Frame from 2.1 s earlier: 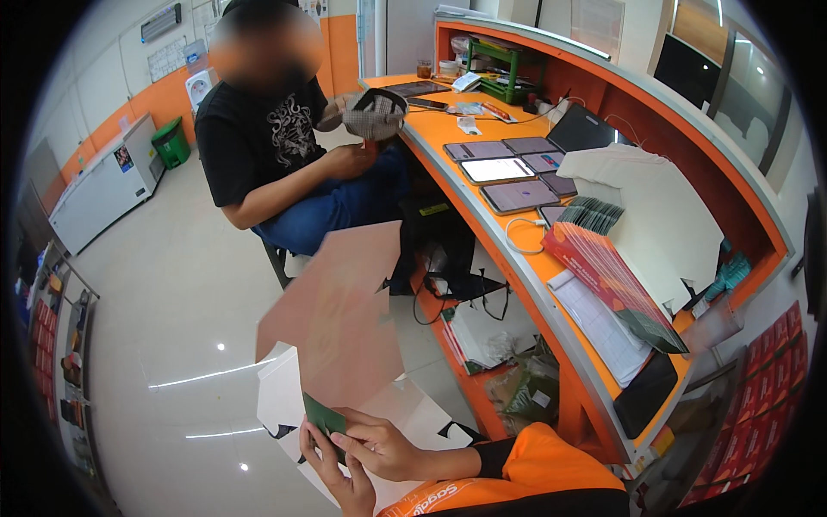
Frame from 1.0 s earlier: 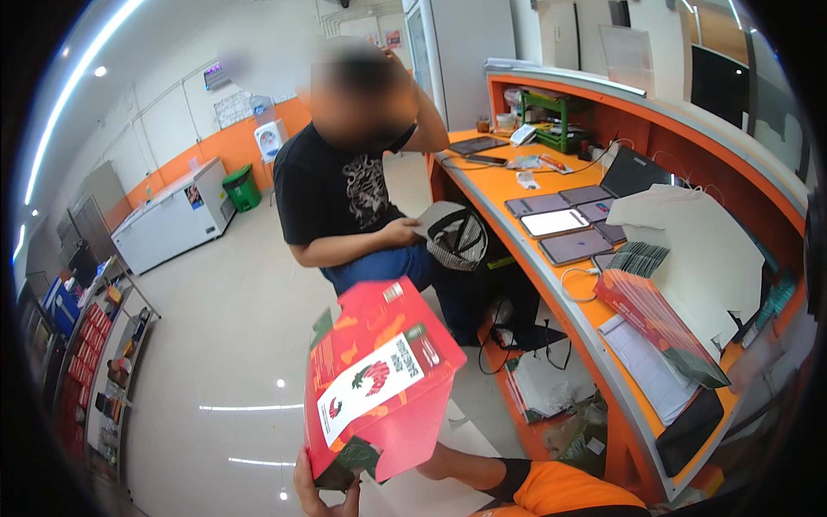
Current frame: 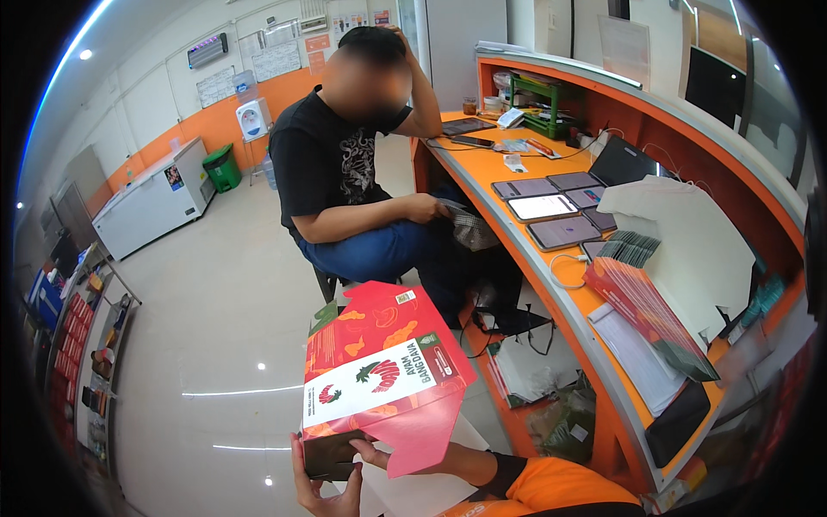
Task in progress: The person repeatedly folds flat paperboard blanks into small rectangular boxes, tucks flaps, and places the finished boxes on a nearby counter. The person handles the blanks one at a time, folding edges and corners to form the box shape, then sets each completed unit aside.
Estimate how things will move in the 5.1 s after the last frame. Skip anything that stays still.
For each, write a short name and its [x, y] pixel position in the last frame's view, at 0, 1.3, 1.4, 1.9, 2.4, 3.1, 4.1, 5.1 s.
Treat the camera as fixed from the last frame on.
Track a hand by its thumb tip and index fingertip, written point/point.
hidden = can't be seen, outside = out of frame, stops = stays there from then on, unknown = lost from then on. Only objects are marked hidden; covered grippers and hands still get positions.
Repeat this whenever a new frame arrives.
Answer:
red and green paperboard box with white interior: [377, 381] [375, 395] [375, 396] [300, 398] [357, 446] [365, 441] [322, 465] [300, 414]
left hand: [356, 467]/[294, 443] [359, 463]/[312, 449] [354, 461]/[313, 448] [283, 472]/[289, 446] [301, 484]/[311, 462] unknown
right hand: [355, 447]/[351, 428] [335, 468]/[327, 446] [336, 476]/[326, 449] [375, 445]/[353, 434] [394, 477]/[393, 474] [389, 500]/[376, 499] [378, 502]/[370, 487] [365, 471]/[356, 430]

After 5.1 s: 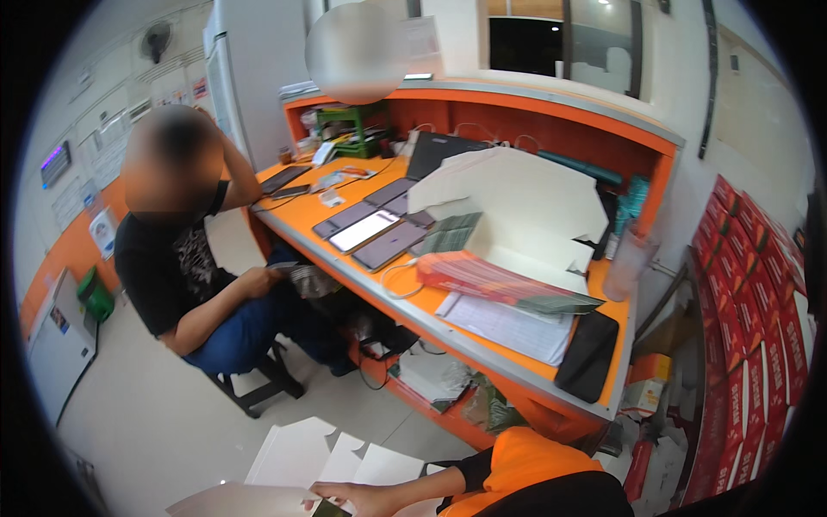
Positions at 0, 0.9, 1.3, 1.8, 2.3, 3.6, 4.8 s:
red and green paperboard box with white interior: [252, 503] [272, 507] [288, 503] [519, 221] [573, 194] [577, 222] [559, 236]
right hand: outside/[307, 497] outside [365, 501]/[323, 454] [559, 304]/[593, 238] [621, 261]/[631, 214] [618, 244]/[612, 227] [557, 247]/[574, 223]

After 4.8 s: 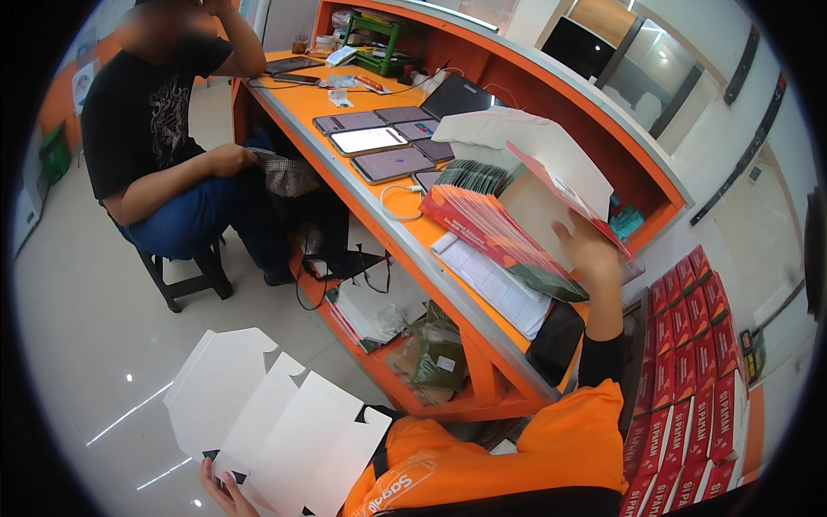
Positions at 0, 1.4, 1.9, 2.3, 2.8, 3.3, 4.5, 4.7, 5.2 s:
red and green paperboard box with white interior: [558, 217] [558, 209] [550, 207] [546, 199] [519, 188] stops
red and green paperboard box with white interior: [271, 424] [271, 424] [271, 424] [271, 424] [271, 424] [269, 425] [258, 372] [261, 359] [272, 331]
left hand: [225, 474]/[209, 461] [227, 481]/[200, 473] [229, 484]/[203, 476] [232, 483]/[205, 474] [289, 492]/[243, 498] [322, 500]/[274, 488] [292, 469]/[265, 446] [275, 462]/[244, 438] [302, 443]/[241, 417]
right hand: [550, 226]/[570, 212] [487, 159]/[493, 189] [468, 240]/[497, 209] [466, 225]/[479, 197] [148, 353]/[148, 316] [288, 482]/[291, 473] [272, 435]/[272, 445] [272, 449]/[274, 456] [324, 380]/[258, 371]

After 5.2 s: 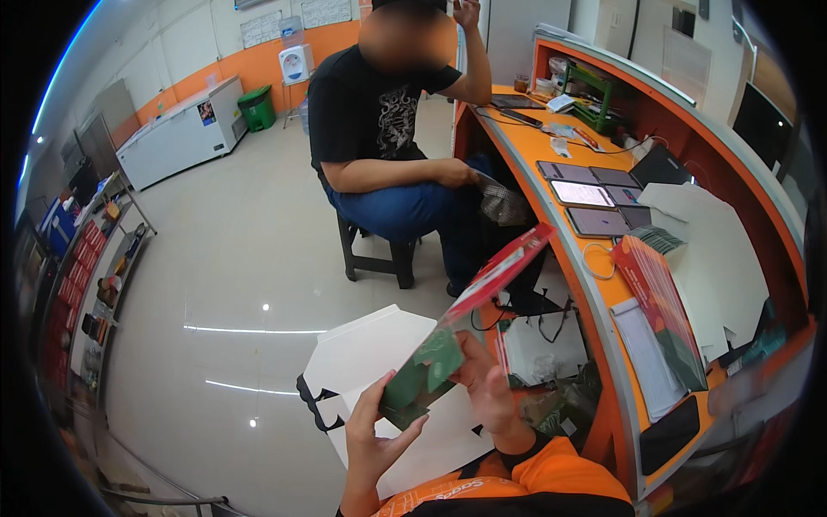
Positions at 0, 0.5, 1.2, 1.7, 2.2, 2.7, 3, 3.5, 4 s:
red and green paperboard box with white interior: [459, 323] [503, 322] [467, 341] [362, 344] [379, 386] [380, 387] [380, 388] [376, 367] [387, 364]
left hand: [425, 418]/[392, 374] [426, 410]/[381, 365] [414, 403]/[362, 368] [312, 393]/[326, 384] [318, 422]/[311, 422] [322, 412]/[322, 411] [322, 410]/[327, 407] [321, 404]/[330, 397] [331, 403]/[335, 386]
right hand: [494, 369]/[437, 344] [454, 391]/[472, 343] [408, 386]/[414, 348] [371, 422]/[362, 399] [376, 439]/[362, 430] [380, 438]/[363, 427] [387, 435]/[367, 426] [396, 422]/[377, 416] [406, 430]/[386, 422]

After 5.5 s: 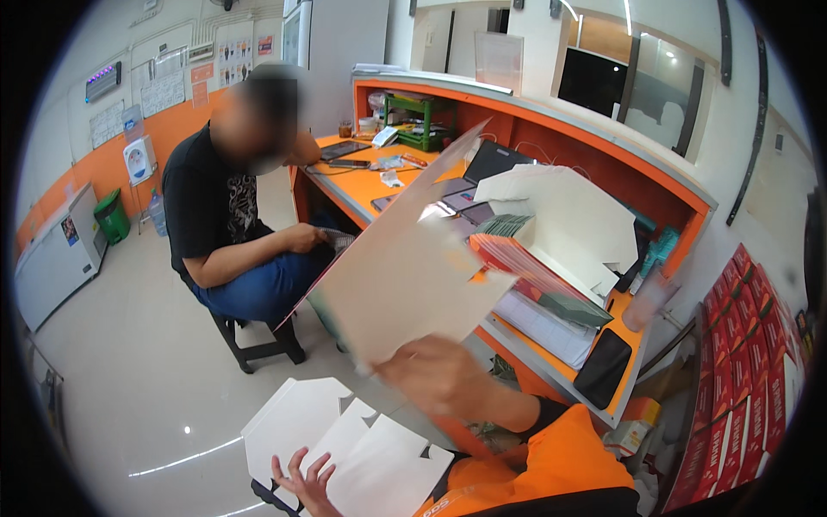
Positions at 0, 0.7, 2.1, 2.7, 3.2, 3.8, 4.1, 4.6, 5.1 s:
red and green paperboard box with white interior: [407, 271] [589, 232] [559, 237] stops
red and green paperboard box with white interior: [346, 450] [346, 450] [339, 460] [347, 416] [360, 399] [387, 355] [372, 366] [326, 360] [464, 157]
left hand: [283, 479]/[282, 453] [283, 489]/[257, 480] outside/[328, 507] [374, 498]/[353, 476] [368, 480]/[317, 454] [370, 447]/[320, 431] [354, 448]/[302, 430] [305, 424]/[277, 425] [326, 434]/[304, 424]
right hand: [403, 382]/[373, 366] [540, 244]/[537, 241] [350, 484]/[343, 485] [343, 447]/[335, 443] [350, 455]/[335, 446] [421, 356]/[389, 338] [372, 399]/[383, 391] [345, 463]/[319, 419] [460, 265]/[434, 245]

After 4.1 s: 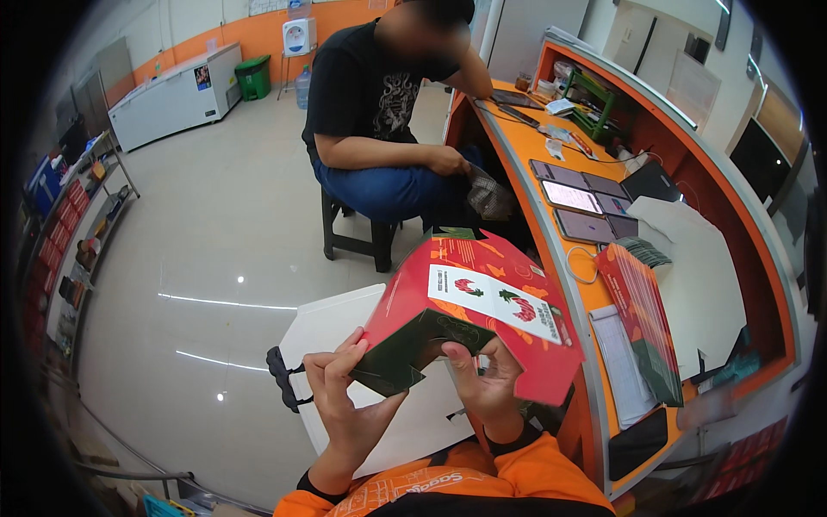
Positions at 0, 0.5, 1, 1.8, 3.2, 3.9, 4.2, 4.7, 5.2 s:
red and green paperboard box with white interior: [465, 314] [423, 284] [652, 166] [697, 308] [710, 308] [735, 325] [712, 321] [682, 305] [678, 306]
left hand: [397, 380]/[364, 339] [367, 333]/[337, 319] [378, 352]/[364, 332] [345, 367]/[343, 361] [350, 375]/[350, 367] [353, 383]/[355, 374] [354, 386]/[356, 375] [358, 390]/[359, 377] [362, 393]/[366, 381]
right hand: [447, 346]/[464, 344] [378, 389]/[384, 336] [604, 267]/[593, 234] [664, 321]/[666, 308] [678, 301]/[688, 276] [692, 320]/[702, 279] [674, 315]/[677, 286] [657, 299]/[656, 280] [635, 278]/[642, 270]

